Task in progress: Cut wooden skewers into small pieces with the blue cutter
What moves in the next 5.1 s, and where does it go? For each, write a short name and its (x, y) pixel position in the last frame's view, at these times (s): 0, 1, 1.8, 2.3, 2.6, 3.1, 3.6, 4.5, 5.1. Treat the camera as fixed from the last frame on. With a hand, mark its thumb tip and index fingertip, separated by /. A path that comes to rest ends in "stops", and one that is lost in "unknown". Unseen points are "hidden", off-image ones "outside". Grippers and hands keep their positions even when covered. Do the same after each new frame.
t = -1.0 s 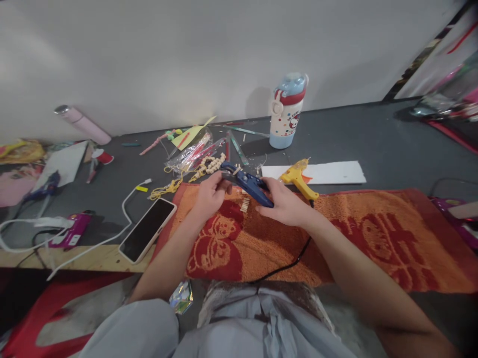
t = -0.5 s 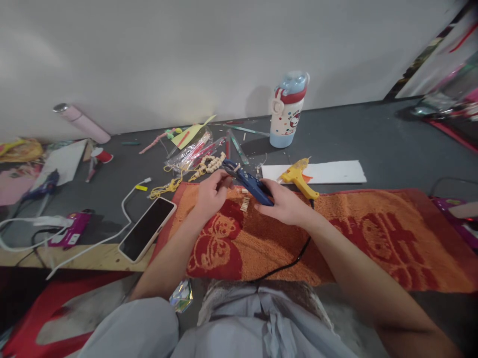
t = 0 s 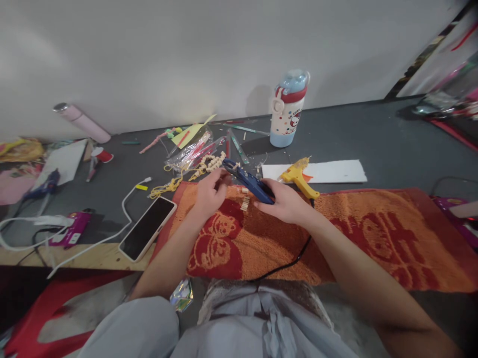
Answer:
wooden skewer: (235, 186) (236, 186) (232, 184) (226, 182) (222, 181) (216, 179) (211, 183) (205, 183) hidden
left hand: (226, 180)/(230, 177) (226, 179)/(235, 181) (225, 180)/(232, 186) (226, 180)/(230, 189) (225, 180)/(229, 189) (245, 186)/(242, 189) (259, 199)/(249, 183) (254, 191)/(244, 180) (225, 175)/(225, 169)
right hand: (255, 203)/(256, 188) (255, 202)/(257, 190) (254, 203)/(256, 192) (254, 204)/(256, 195) (254, 204)/(256, 196) (252, 199)/(255, 194) (251, 206)/(245, 191) (249, 204)/(250, 198) (256, 194)/(262, 192)

